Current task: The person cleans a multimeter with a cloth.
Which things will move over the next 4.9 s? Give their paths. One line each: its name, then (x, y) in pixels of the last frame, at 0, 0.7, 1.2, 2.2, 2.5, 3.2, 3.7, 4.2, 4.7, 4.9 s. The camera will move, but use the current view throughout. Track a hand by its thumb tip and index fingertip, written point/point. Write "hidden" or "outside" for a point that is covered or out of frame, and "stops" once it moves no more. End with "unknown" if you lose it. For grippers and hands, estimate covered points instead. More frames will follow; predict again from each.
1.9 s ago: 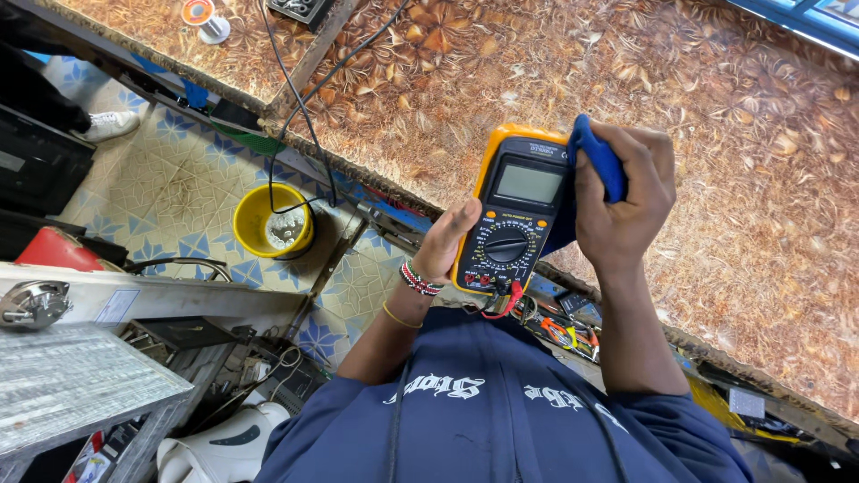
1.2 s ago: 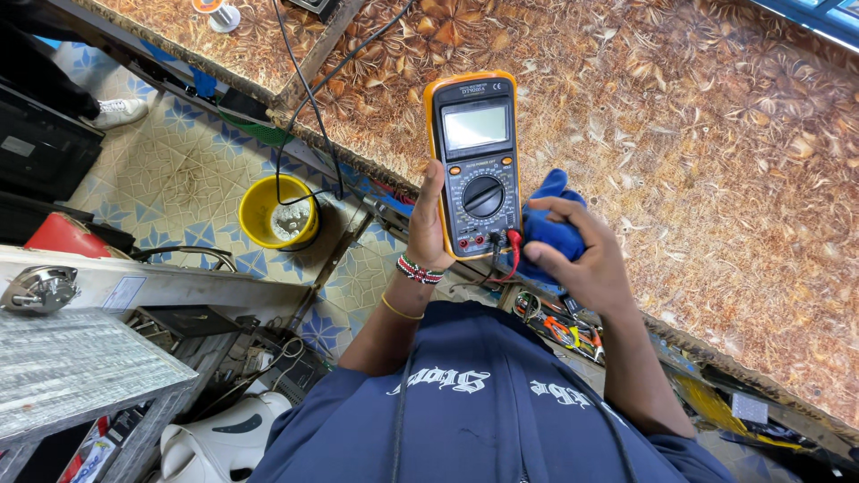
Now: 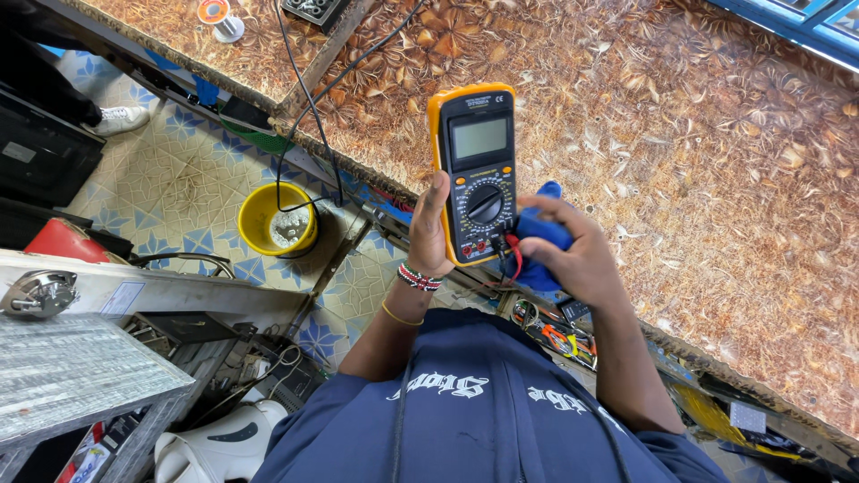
orange and black multimeter: (479, 174) (501, 203) (523, 211) (530, 204) (528, 201) (517, 194) (521, 208) (509, 186) (506, 184) (495, 175)
blue cloth: (540, 237) (559, 206) (565, 177) (581, 168) (582, 187) (528, 210) (548, 204) (518, 218) (520, 231) (524, 235)
left hand: (441, 175)/(481, 156) (456, 204)/(483, 215) (514, 242)/(525, 223) (488, 212)/(510, 195) (488, 206)/(507, 186) (490, 195)/(515, 176) (500, 202)/(522, 188) (472, 188)/(495, 179) (463, 188)/(482, 178) (451, 177)/(487, 164)
right hand: (515, 250)/(522, 205) (576, 179)/(595, 156) (558, 176)/(573, 119) (581, 172)/(602, 129) (586, 169)/(619, 129) (536, 225)/(505, 206) (560, 192)/(529, 179) (510, 246)/(485, 231) (512, 260)/(483, 254) (545, 242)/(509, 236)

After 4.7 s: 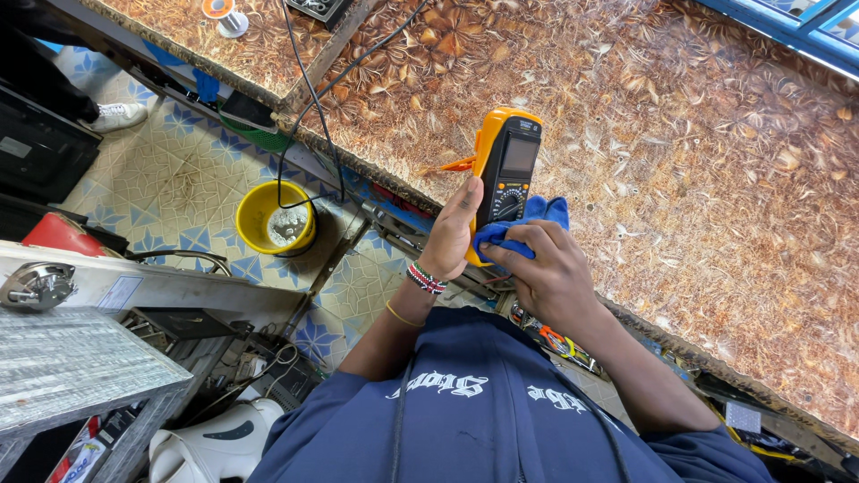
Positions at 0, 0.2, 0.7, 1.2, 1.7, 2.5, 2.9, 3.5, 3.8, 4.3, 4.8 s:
orange and black multimeter: (506, 184) (496, 175) (512, 201) (521, 218) (509, 210) (500, 207) (481, 193) (473, 176) (533, 145) (549, 146) (549, 147)
blue cloth: (521, 229) (524, 234) (549, 212) (563, 208) (565, 222) (551, 192) (520, 258) (612, 255) (607, 257) (609, 257) (733, 216)
left hand: (463, 188)/(482, 178) (452, 175)/(488, 164) (464, 199)/(499, 192) (486, 217)/(508, 217) (445, 197)/(479, 197) (449, 212)/(476, 212) (433, 192)/(468, 170) (452, 167)/(465, 137) (550, 111)/(535, 147) (532, 128)/(532, 149) (458, 158)/(459, 159)
right hand: (512, 258)/(484, 252) (545, 240)/(509, 235) (559, 223)/(537, 192) (571, 211)/(547, 177) (603, 209)/(586, 169) (539, 214)/(581, 152) (520, 237)/(506, 197) (664, 237)/(680, 212) (626, 228)/(633, 216) (641, 222)/(648, 215) (767, 215)/outside

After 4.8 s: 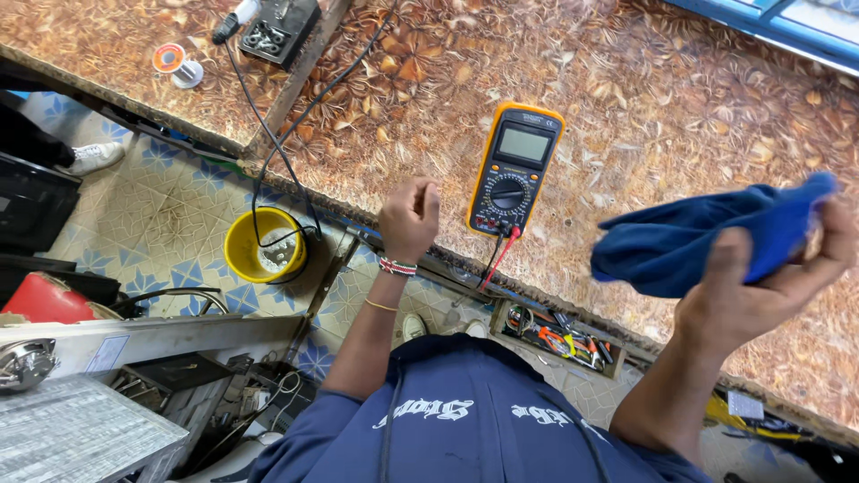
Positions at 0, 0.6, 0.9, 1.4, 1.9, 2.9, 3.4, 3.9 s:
blue cloth: (705, 239) (618, 217) (616, 211) (603, 195) (697, 268) (675, 302) (667, 291) (623, 266)
left hand: (431, 186)/(433, 185) (436, 186)/(439, 180) (438, 185)/(443, 185) (431, 184)/(437, 181) (436, 197)/(439, 190) (437, 204)/(440, 196) (443, 201)/(447, 196) (363, 271)/(377, 266)
right hand: (738, 238)/(834, 213) (699, 185)/(724, 173) (577, 193)/(617, 164) (545, 198)/(565, 156) (718, 243)/(750, 232) (726, 312)/(768, 320) (686, 320)/(706, 328) (661, 290)/(644, 237)

